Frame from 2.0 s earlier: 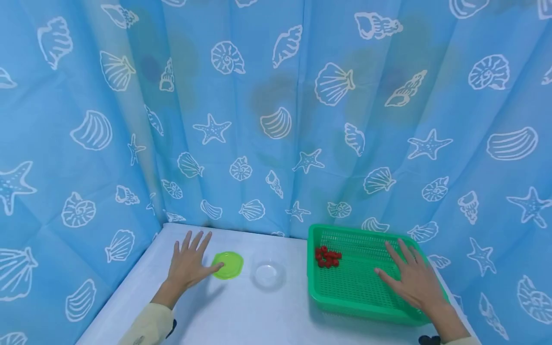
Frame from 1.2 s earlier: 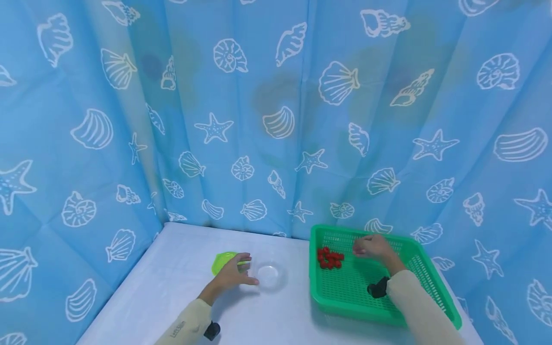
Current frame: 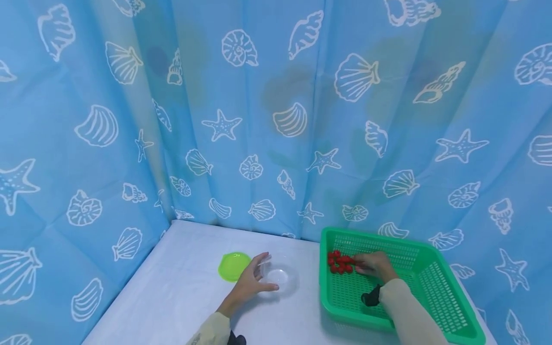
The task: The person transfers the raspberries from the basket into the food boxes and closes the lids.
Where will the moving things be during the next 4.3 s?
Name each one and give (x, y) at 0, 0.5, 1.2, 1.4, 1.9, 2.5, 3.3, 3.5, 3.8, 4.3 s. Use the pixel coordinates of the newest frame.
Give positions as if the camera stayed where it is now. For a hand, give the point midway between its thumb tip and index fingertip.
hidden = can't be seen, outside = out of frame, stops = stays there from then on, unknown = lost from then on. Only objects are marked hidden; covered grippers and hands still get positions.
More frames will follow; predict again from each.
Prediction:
red raspberry: (353, 261) (354, 262) (357, 262) (357, 262) (355, 257) (342, 241) (284, 240) (276, 248) (272, 259) (270, 269)
right hand: (356, 254) (355, 255) (358, 255) (359, 255) (358, 250) (346, 236) (290, 236) (282, 243) (278, 253) (274, 266)

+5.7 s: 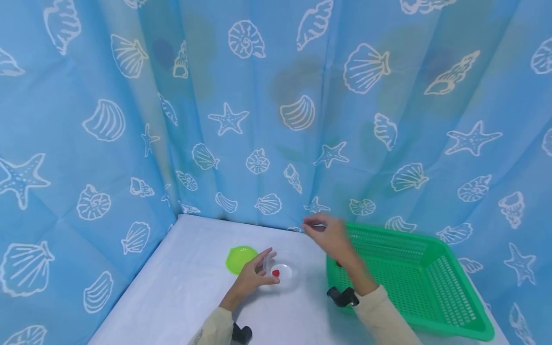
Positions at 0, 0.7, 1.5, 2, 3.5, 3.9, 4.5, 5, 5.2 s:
red raspberry: hidden hidden (352, 254) (352, 253) (358, 248) (358, 245) (343, 228) (312, 228) (308, 226)
right hand: (305, 223) (359, 238) (355, 252) (354, 251) (362, 241) (360, 238) (344, 223) (315, 223) (311, 223)

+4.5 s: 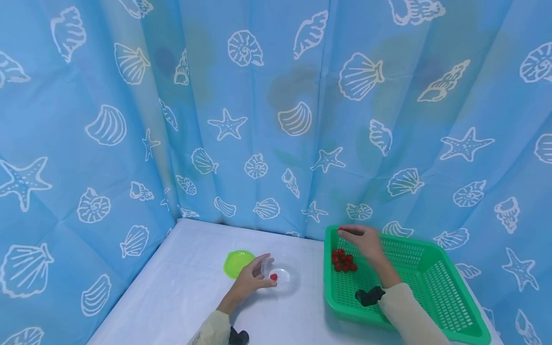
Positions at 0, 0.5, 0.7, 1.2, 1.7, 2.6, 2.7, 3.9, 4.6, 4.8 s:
red raspberry: (340, 232) (309, 231) (306, 230) (284, 240) (276, 253) (274, 262) (273, 263) hidden (271, 272) (271, 272)
right hand: (341, 227) (312, 227) (308, 227) (286, 238) (277, 248) (276, 256) (276, 257) (274, 259) (320, 213) (334, 218)

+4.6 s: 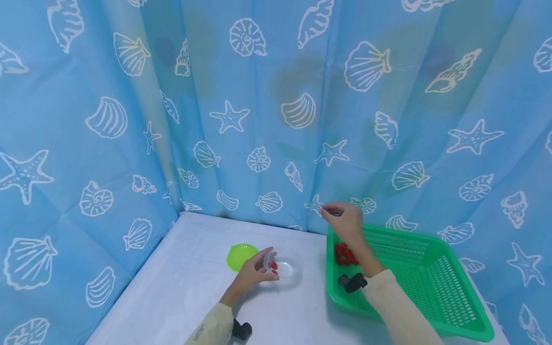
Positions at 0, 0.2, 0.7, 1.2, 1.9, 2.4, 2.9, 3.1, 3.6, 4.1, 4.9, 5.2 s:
right hand: (323, 208) (338, 213) (349, 237) (347, 241) stops

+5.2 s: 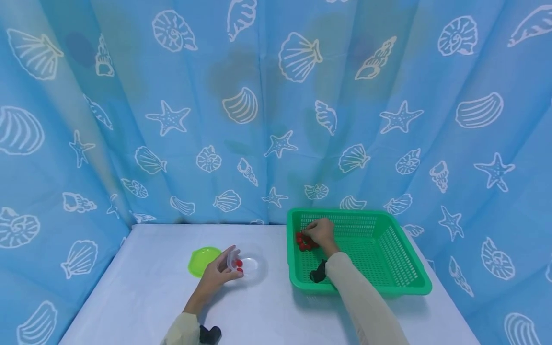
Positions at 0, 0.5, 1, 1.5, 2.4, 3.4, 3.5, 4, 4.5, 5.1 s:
red raspberry: hidden hidden hidden hidden (307, 230) (309, 231) (308, 231) (308, 230) (302, 222) (283, 216)
right hand: (308, 229) (307, 229) (307, 229) (307, 228) (312, 225) (313, 225) (313, 225) (313, 224) (308, 217) (289, 211)

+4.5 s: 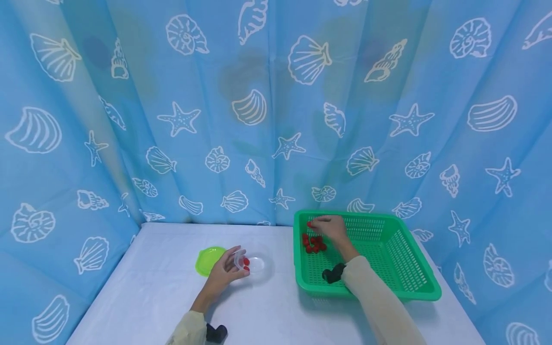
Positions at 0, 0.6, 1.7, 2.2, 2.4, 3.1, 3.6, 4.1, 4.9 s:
red raspberry: (309, 224) (290, 217) (245, 253) (246, 258) (246, 259) (254, 265) stops
right hand: (315, 219) (296, 213) (251, 246) (251, 255) (251, 258) (255, 245) (299, 217) (323, 229) (325, 237)

